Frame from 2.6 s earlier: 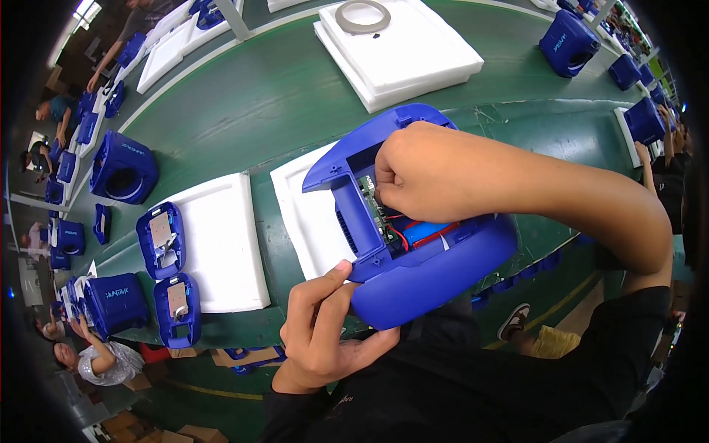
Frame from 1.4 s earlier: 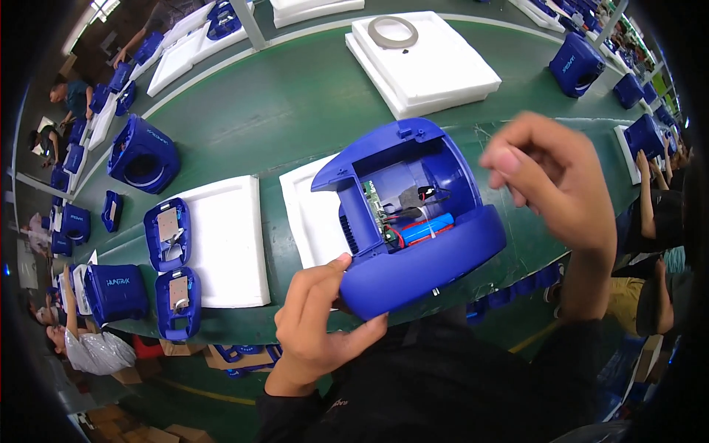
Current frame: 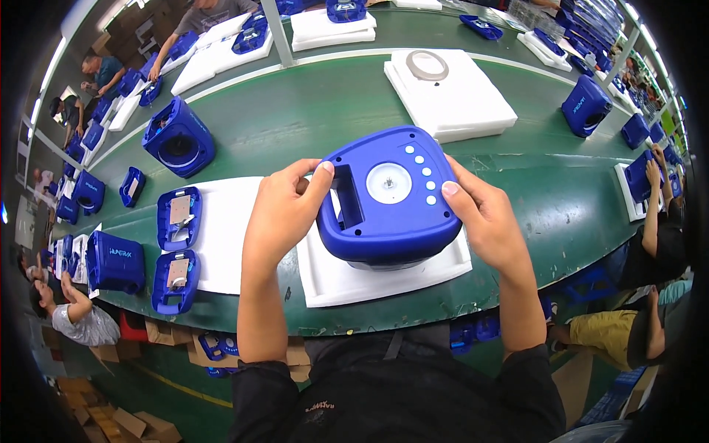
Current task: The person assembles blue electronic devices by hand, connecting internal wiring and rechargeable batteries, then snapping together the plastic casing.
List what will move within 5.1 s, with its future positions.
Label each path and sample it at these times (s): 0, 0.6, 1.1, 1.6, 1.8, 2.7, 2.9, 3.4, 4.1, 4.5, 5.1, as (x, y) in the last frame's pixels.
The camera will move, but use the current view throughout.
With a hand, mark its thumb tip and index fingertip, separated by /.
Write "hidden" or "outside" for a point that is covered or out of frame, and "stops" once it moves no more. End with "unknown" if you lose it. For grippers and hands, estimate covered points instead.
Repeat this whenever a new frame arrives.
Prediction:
blue speaker with button panel: (388, 199) (383, 206) (323, 208) (321, 210) (330, 208) (317, 254) (349, 217) (535, 28) (490, 67) (473, 83) (473, 83)
left hand: (327, 166)/(322, 173) (325, 174)/(329, 172) (263, 196)/(276, 183) (258, 203)/(271, 183) (280, 200)/(288, 182) (261, 271)/(257, 237) (280, 246)/(261, 184) (333, 245)/(330, 229) (333, 245)/(332, 230) (333, 242)/(331, 230) (158, 262)/(154, 263)
right hand: (446, 183)/(443, 158) (435, 189)/(435, 163) (358, 269)/(372, 182) (343, 271)/(355, 190) (370, 231)/(388, 179) (349, 308)/(374, 225) (437, 235)/(430, 174) (567, 55)/(557, 59) (539, 51)/(535, 73) (556, 81)/(558, 82) (372, 160)/(372, 154)

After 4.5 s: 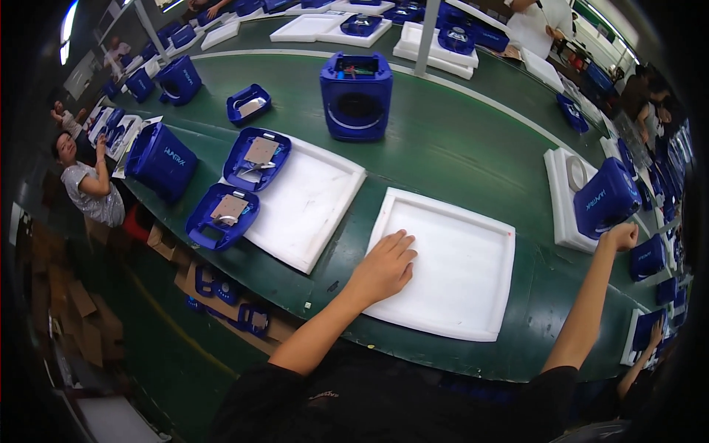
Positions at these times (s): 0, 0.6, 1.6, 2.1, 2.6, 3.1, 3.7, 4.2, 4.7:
open blue speaker housing with battery: (162, 162) (162, 162) (156, 154) (303, 221) (418, 262) (419, 259) (419, 266) (417, 277) (416, 283)
left hand: (408, 264)/(413, 253) (226, 188)/(223, 188) (160, 144)/(142, 141) (295, 301)/(296, 265) (403, 332)/(415, 301) (408, 330)/(420, 300) (417, 338)/(416, 306) (408, 349)/(410, 316) (401, 347)/(413, 322)
right hand: (633, 220)/(633, 220) (473, 209)/(474, 204) (467, 209)/(468, 210) (434, 270)/(449, 245) (409, 339)/(437, 309) (415, 337)/(443, 302) (421, 340)/(441, 311) (420, 347)/(436, 320) (415, 355)/(432, 329)

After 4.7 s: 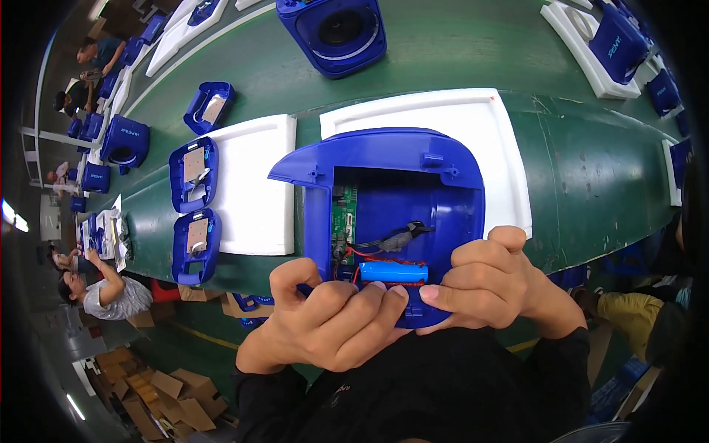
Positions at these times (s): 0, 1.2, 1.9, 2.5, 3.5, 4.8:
open blue speaker housing with battery: (390, 225) (380, 247) (375, 193) (368, 184) (353, 190) (352, 209)
left hand: (401, 321)/(397, 291) (400, 329)/(392, 308) (413, 284)/(391, 246) (415, 271)/(393, 239) (394, 265)/(370, 239) (394, 288)/(370, 261)
right hand: (426, 321)/(427, 290) (428, 214)/(422, 148) (434, 274)/(445, 161) (410, 287)/(424, 224) (389, 277)/(400, 230) (420, 305)/(413, 270)

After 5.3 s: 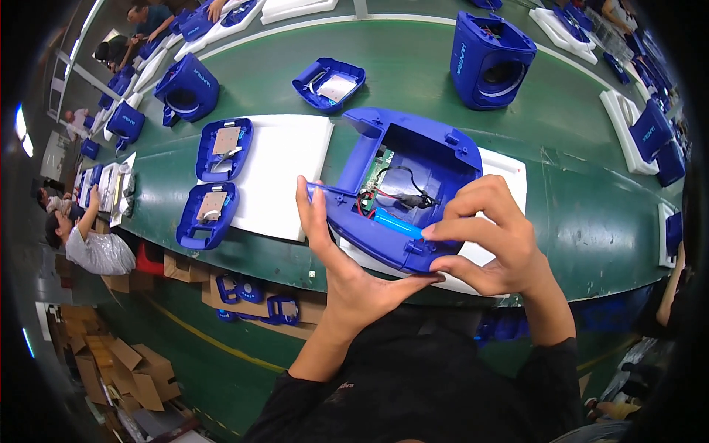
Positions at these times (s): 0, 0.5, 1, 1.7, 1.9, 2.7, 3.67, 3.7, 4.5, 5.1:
open blue speaker housing with battery: (401, 190) (380, 192) (372, 183) (364, 173) (366, 175) (369, 177) (366, 178) (366, 177) (375, 178) (354, 183)
left hand: (440, 276)/(318, 188) (438, 271)/(303, 189) (411, 261)/(302, 160) (393, 263)/(297, 161) (402, 258)/(358, 180) (394, 262)/(364, 208) (385, 255)/(365, 215) (384, 254)/(364, 215) (342, 173)/(326, 145) (329, 213)/(295, 164)
right hand: (431, 272)/(433, 236) (404, 266)/(373, 183) (427, 273)/(337, 156) (405, 258)/(331, 152) (411, 265)/(335, 151) (391, 248)/(336, 161) (388, 251)/(329, 171) (387, 250)/(329, 170) (428, 180)/(428, 155) (398, 147)/(391, 105)

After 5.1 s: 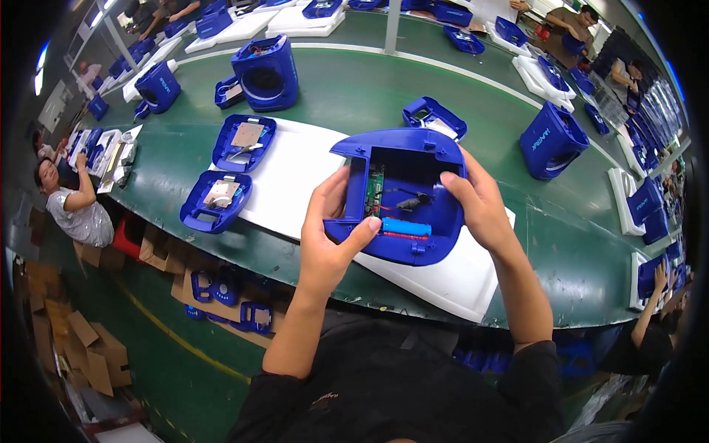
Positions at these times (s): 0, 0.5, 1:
open blue speaker housing with battery: (401, 197) (387, 160) (289, 126)
left hand: (378, 219)/(346, 168) (349, 150)/(342, 144) (215, 154)/(239, 151)
right hand: (446, 174)/(441, 137) (461, 171)/(457, 140) (426, 227)/(425, 210)

